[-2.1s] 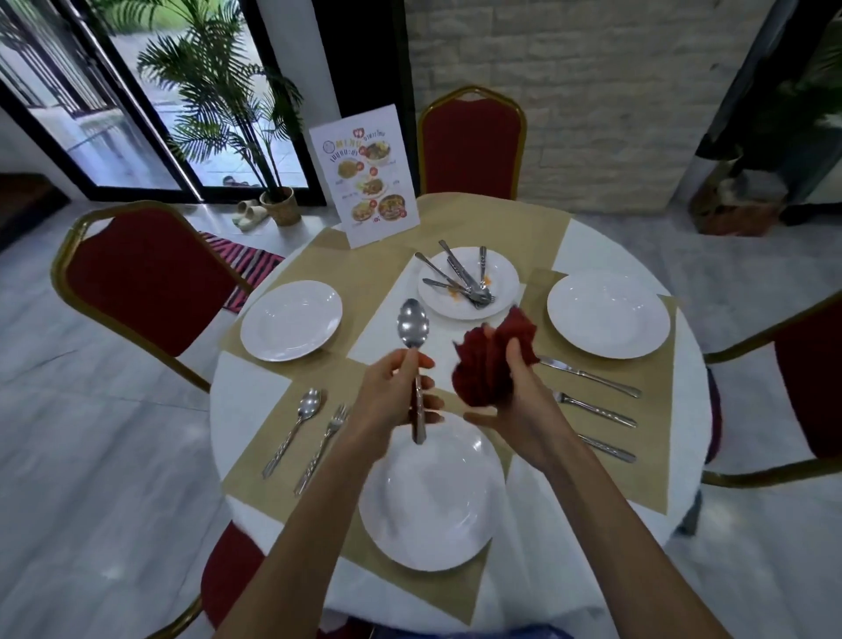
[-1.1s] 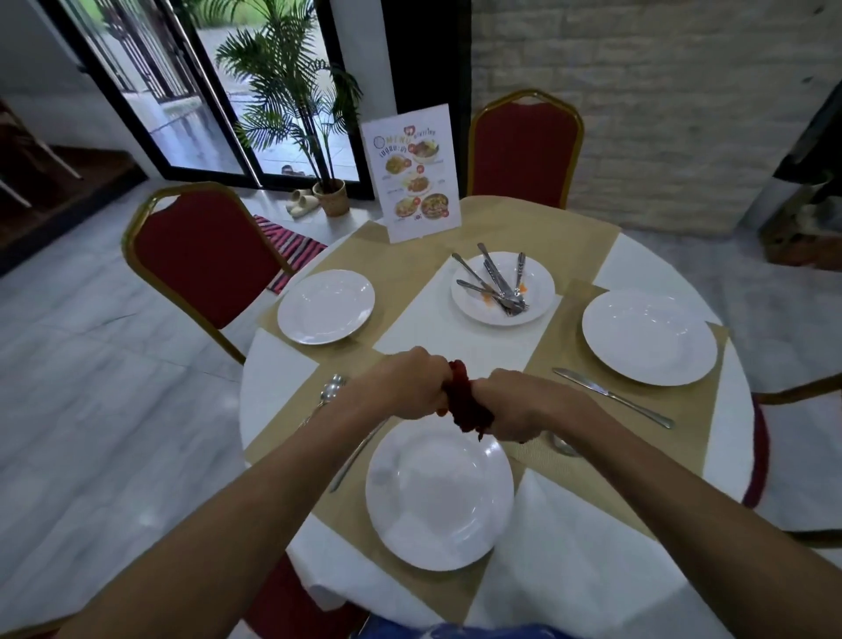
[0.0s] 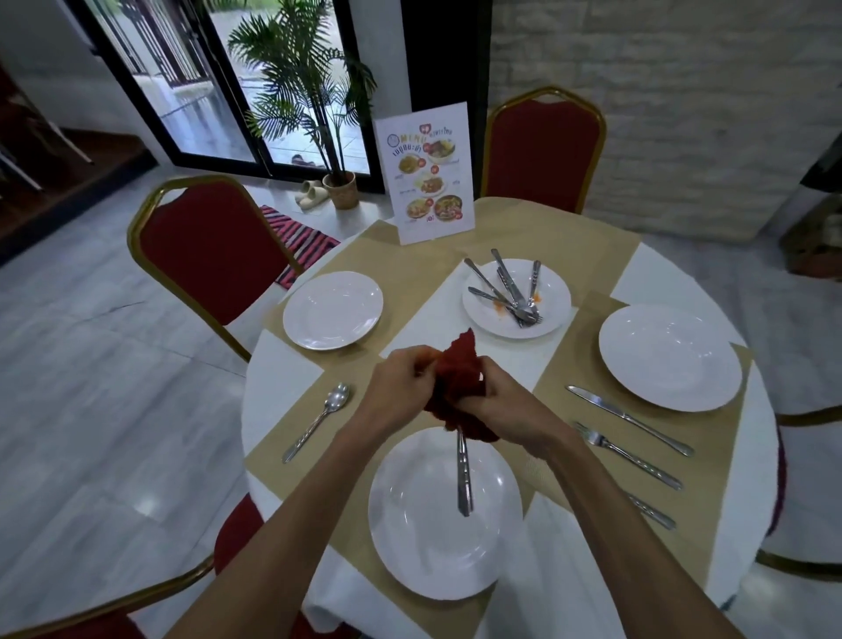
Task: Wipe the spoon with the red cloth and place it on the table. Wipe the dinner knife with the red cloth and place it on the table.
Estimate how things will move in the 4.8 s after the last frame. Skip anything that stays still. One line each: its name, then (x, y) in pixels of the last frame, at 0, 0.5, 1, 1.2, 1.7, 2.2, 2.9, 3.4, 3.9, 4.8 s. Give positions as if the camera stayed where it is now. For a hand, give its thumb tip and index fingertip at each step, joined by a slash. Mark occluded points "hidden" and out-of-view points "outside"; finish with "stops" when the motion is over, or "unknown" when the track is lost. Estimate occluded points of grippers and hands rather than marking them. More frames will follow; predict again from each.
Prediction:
red cloth: (459, 379) (479, 377) (462, 391) (446, 408) (442, 371) (465, 280) (421, 262) (424, 258) (427, 255) (513, 282)
silver spoon: (460, 432) (488, 428) (446, 425) (436, 399) (425, 347) (389, 273) (392, 253) (399, 248) stops
left hand: (435, 363)/(452, 367) (453, 365)/(453, 391) (444, 363)/(448, 372) (428, 350)/(432, 365) (410, 314)/(411, 317) (395, 267)/(402, 274) (388, 250)/(387, 241) (411, 256)/(400, 250) (412, 253)/(398, 245) (474, 267)/(473, 275)
right hand: (450, 397)/(455, 374) (470, 345)/(457, 392) (455, 376)/(447, 374) (438, 401)/(440, 395) (428, 350)/(440, 358) (452, 259)/(455, 267) (411, 260)/(412, 262) (417, 258)/(426, 260) (418, 253)/(431, 256) (516, 263)/(510, 268)

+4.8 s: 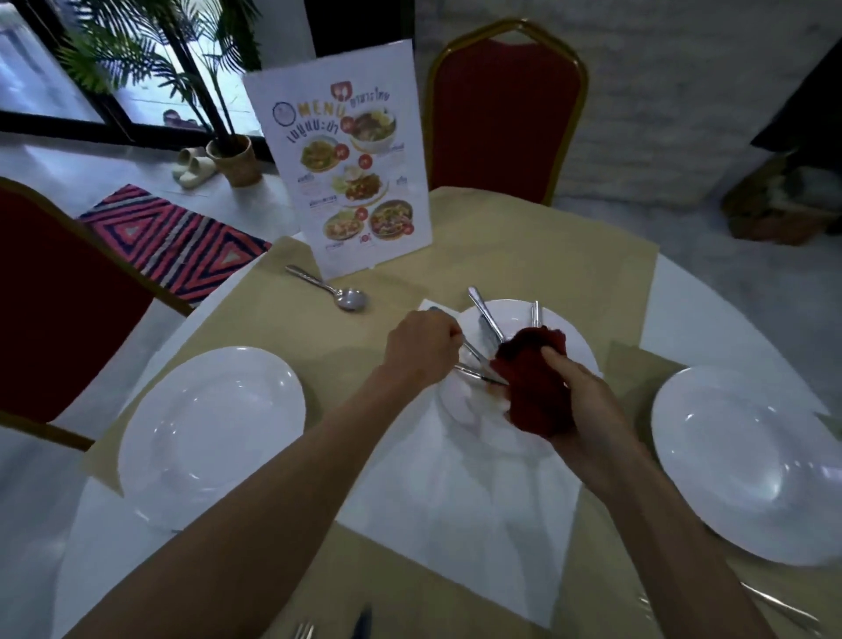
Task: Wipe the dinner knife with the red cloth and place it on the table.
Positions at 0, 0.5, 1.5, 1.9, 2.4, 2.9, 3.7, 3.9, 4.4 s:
red cloth: (533, 381) (621, 448) (591, 485) outside (708, 537) outside outside outside outside
silver dinner knife: (476, 354) (479, 358) (510, 404) (582, 570) outside outside outside outside outside
left hand: (453, 334)/(452, 347) (459, 337)/(479, 331) (507, 461)/(503, 468) outside outside outside outside outside outside
right hand: (538, 352)/(520, 348) (645, 435)/(611, 440) (616, 483)/(579, 456) outside/(586, 620) (737, 518)/(696, 503) outside outside (691, 638)/outside outside

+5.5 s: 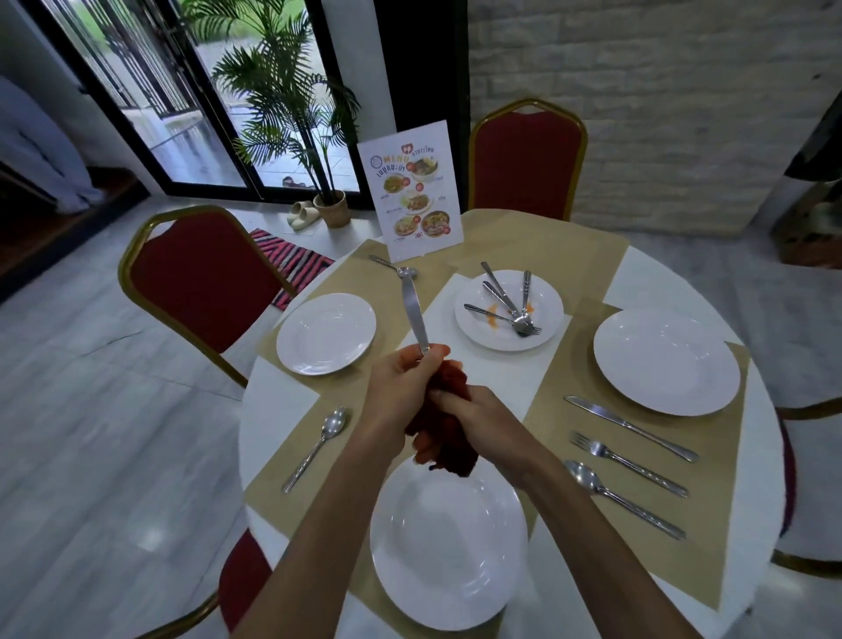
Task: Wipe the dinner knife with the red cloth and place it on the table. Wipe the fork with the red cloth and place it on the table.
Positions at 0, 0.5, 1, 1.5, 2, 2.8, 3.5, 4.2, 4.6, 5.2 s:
red cloth: (446, 419) (483, 360) (438, 302) (408, 300) (401, 307) (421, 279) (455, 299) (510, 321) (527, 351) (497, 341)
silver dinner knife: (425, 350) (414, 303) (397, 295) (379, 288) (368, 300) stops
left hand: (441, 347)/(448, 358) (405, 299)/(423, 309) (392, 283)/(400, 283) (380, 284)/(372, 277) (385, 297)/(360, 309) (383, 296)/(369, 299) (395, 305)/(374, 305) (468, 291)/(476, 290) (479, 308)/(479, 309) (499, 354)/(506, 364)
right hand: (433, 388)/(416, 417) (482, 312)/(454, 359) (422, 294)/(420, 306) (395, 289)/(396, 298) (389, 302)/(398, 313) (409, 283)/(418, 276) (457, 292)/(449, 294) (513, 300)/(507, 308) (530, 322)/(518, 345) (508, 319)/(489, 332)

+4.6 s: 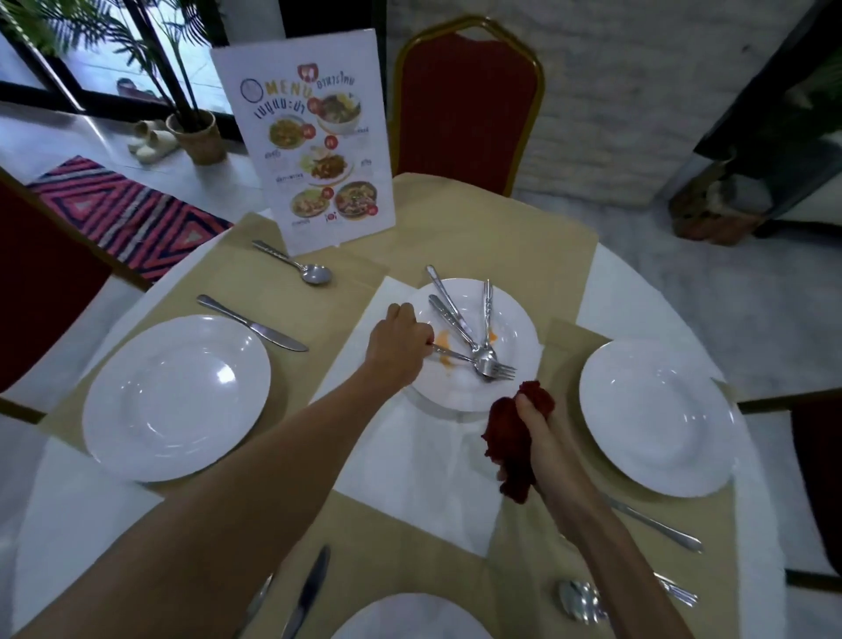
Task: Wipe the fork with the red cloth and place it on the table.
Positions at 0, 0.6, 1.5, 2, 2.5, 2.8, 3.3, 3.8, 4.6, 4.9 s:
red cloth: (513, 436) (488, 461) (493, 547) (603, 512) (526, 589) (541, 557) outside outside outside outside
silver fork: (463, 357) (492, 439) (509, 618) outside outside outside outside outside outside outside
left hand: (428, 342)/(427, 340) (495, 488)/(505, 500) (503, 637)/outside outside outside outside outside outside outside outside
right hand: (519, 394)/(496, 419) (509, 426)/(473, 440) (530, 507)/(488, 542) (607, 477)/(597, 507) (517, 567)/(536, 615) (543, 528)/(522, 534) outside outside outside outside

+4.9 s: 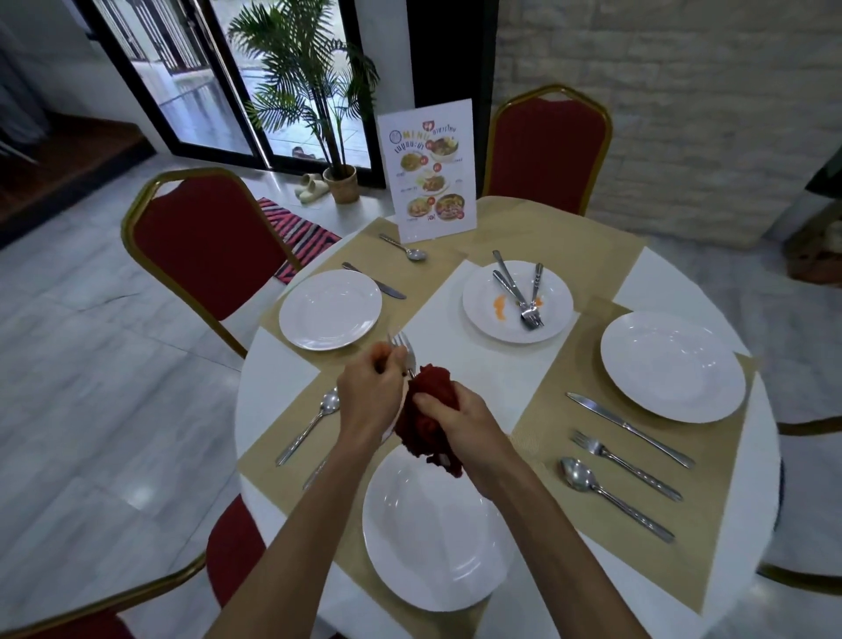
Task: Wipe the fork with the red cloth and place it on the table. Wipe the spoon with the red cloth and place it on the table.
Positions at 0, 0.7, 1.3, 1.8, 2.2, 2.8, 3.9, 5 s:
red cloth: (428, 416) (489, 396) (432, 264) (418, 258) (416, 263) (440, 252) (608, 363) (652, 324)
silver fork: (421, 399) (368, 308) (387, 271) (390, 259) stops
left hand: (402, 350)/(400, 375) (371, 281)/(387, 295) (401, 263)/(392, 265) (397, 256)/(387, 255) (396, 263)/(379, 258) (400, 254)/(384, 253) (546, 334)/(548, 339) (539, 287)/(545, 294)
right hand: (416, 396)/(413, 399) (473, 374)/(469, 385) (422, 273)/(422, 260) (402, 259)/(425, 255) (405, 263)/(427, 255) (428, 249)/(438, 246) (606, 340)/(598, 349) (645, 305)/(639, 318)

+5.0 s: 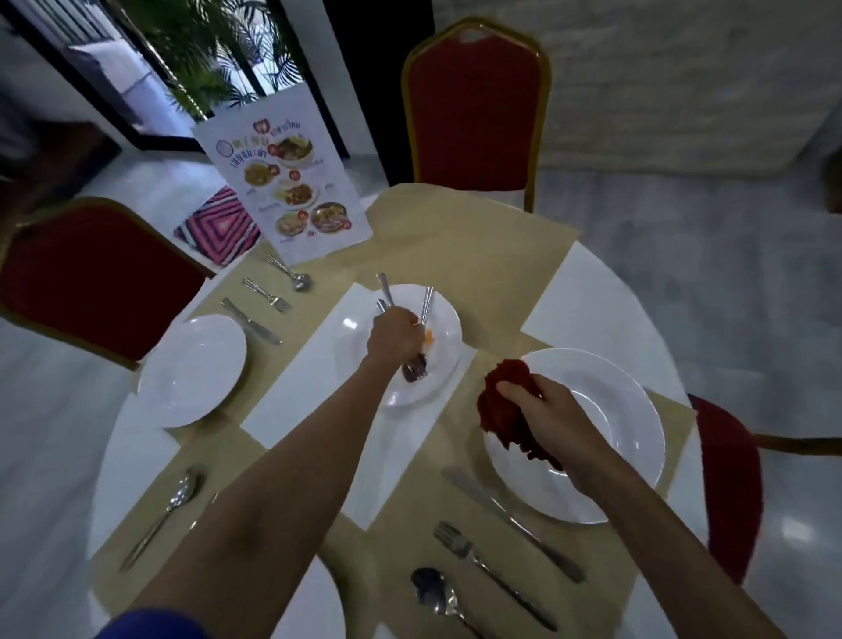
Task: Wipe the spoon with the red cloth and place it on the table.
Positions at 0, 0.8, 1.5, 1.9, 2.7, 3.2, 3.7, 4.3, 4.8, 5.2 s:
red cloth: (509, 408) (546, 381) (404, 550) (448, 489) (388, 562) (434, 620) (616, 415) (582, 240) (571, 257) (571, 255)
silver spoon: (421, 329) (397, 312) (377, 471) (385, 511) (428, 588) (457, 607) (514, 402) (531, 263) (515, 257) (514, 258)
left hand: (410, 331)/(414, 343) (382, 297)/(382, 298) (375, 445)/(377, 439) (309, 560)/(310, 559) (302, 554)/(332, 552) (374, 509)/(383, 527) (435, 409)/(431, 390) (529, 268)/(537, 269) (512, 256)/(512, 255) (511, 254)/(513, 253)
right hand: (500, 382)/(496, 397) (555, 324)/(526, 368) (375, 547)/(370, 524) (421, 489)/(423, 481) (349, 537)/(373, 565) (395, 596)/(409, 621) (589, 396)/(585, 411) (573, 228)/(571, 236) (564, 243)/(567, 251) (563, 242)/(565, 249)

